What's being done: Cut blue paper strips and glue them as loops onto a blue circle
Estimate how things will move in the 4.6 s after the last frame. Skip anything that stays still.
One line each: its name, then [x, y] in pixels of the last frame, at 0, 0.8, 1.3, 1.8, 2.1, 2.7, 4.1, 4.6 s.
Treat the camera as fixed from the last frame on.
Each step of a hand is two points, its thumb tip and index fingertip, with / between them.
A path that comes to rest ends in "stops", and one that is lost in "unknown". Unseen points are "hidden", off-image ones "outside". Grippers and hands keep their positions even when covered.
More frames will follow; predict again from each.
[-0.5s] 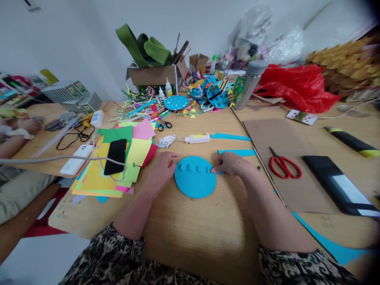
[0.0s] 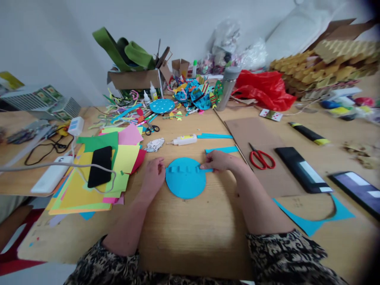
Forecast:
blue paper strip: [222, 150] [222, 150] [222, 150] [222, 150] [222, 150] [222, 150] [223, 150] [246, 138]
left hand: [162, 166]/[164, 159] [160, 166]/[162, 159] [160, 173]/[169, 171] [163, 174]/[170, 172] [163, 174]/[170, 173] [161, 175]/[170, 171] [156, 172]/[163, 159] [157, 171]/[164, 157]
right hand: [200, 168]/[209, 168] [209, 173]/[202, 170] [207, 175]/[202, 174] [208, 176]/[202, 172] [207, 178]/[202, 172] [207, 175]/[202, 174] [214, 149]/[213, 151] [253, 132]/[258, 130]

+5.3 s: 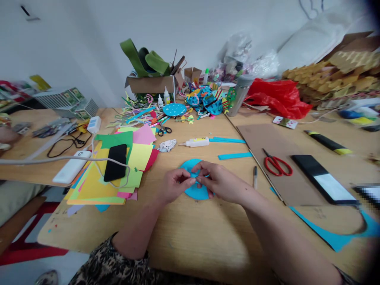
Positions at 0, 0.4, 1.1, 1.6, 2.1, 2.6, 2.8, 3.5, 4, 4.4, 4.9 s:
left hand: [195, 179]/[190, 183] [183, 168]/[180, 176] [182, 175]/[177, 180] [179, 178]/[176, 183] [180, 179]/[176, 184] [180, 180]/[176, 184] [180, 180]/[177, 185] [178, 178]/[177, 178] [172, 184]/[182, 175] [174, 184]/[181, 178] [174, 186]/[181, 182]
right hand: [197, 179]/[193, 177] [212, 173]/[218, 179] [203, 171]/[209, 176] [200, 174]/[204, 178] stops

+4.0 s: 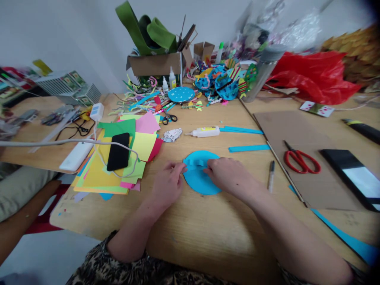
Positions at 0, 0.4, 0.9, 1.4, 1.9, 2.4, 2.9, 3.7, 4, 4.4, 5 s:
left hand: [176, 176]/[186, 168] [178, 177]/[186, 170] [179, 179]/[185, 174] [183, 174]/[188, 164] [191, 175]/[190, 175] [192, 176]/[191, 173] [196, 185]/[196, 174] [192, 176]/[191, 172] [190, 173]/[192, 174] [194, 184]/[194, 172] [199, 189]/[198, 183]
right hand: [206, 169]/[211, 171] [207, 169]/[211, 171] [206, 169]/[211, 171] [204, 169]/[209, 172] [204, 167]/[209, 171] [206, 170]/[207, 172] [207, 169]/[208, 173] [203, 167]/[205, 177] [207, 179]/[198, 170] [210, 174]/[202, 175] [208, 172]/[201, 170]

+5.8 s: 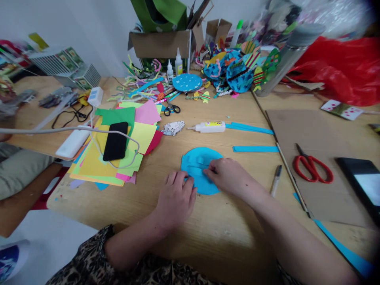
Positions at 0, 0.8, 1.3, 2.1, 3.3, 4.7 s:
left hand: [195, 188]/[194, 179] [197, 188]/[196, 178] [195, 187]/[191, 184] [202, 192]/[196, 171] stops
right hand: [207, 169]/[213, 179] [201, 167]/[206, 176] [205, 170]/[208, 179] [202, 170]/[206, 180] [203, 169]/[208, 179] [202, 167]/[208, 178]

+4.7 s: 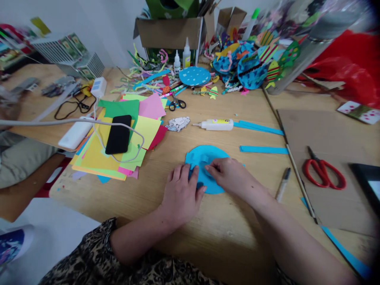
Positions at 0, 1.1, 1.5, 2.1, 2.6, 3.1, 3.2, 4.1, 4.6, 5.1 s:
blue paper strip: [205, 171] [210, 168] [213, 169] [211, 169] [212, 169] [211, 168] [211, 168] stops
left hand: [203, 186]/[198, 169] [201, 177]/[196, 173] [204, 172]/[201, 173] [204, 175]/[204, 171] [205, 183]/[211, 170] [207, 183]/[210, 171] [207, 183]/[210, 171] [208, 176]/[202, 176] [203, 173]/[201, 176] [202, 182]/[210, 169]
right hand: [206, 166]/[212, 176] [213, 164]/[223, 175] [214, 165]/[225, 176] [215, 168]/[220, 175] [217, 165]/[218, 175] [216, 164]/[217, 171] [216, 164]/[217, 172] [213, 166]/[219, 178] [218, 169]/[222, 176] [218, 169]/[220, 176]

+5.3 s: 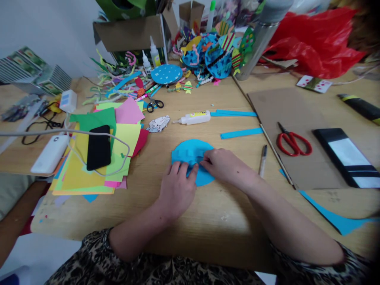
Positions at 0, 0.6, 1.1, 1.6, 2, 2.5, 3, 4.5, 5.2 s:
right hand: [203, 161]/[207, 167] [202, 160]/[207, 167] [202, 160]/[207, 167] [201, 161]/[206, 167] [201, 161]/[206, 166] [202, 158]/[206, 164] [202, 155]/[206, 162] [205, 157]/[209, 164] [209, 162]/[217, 170]

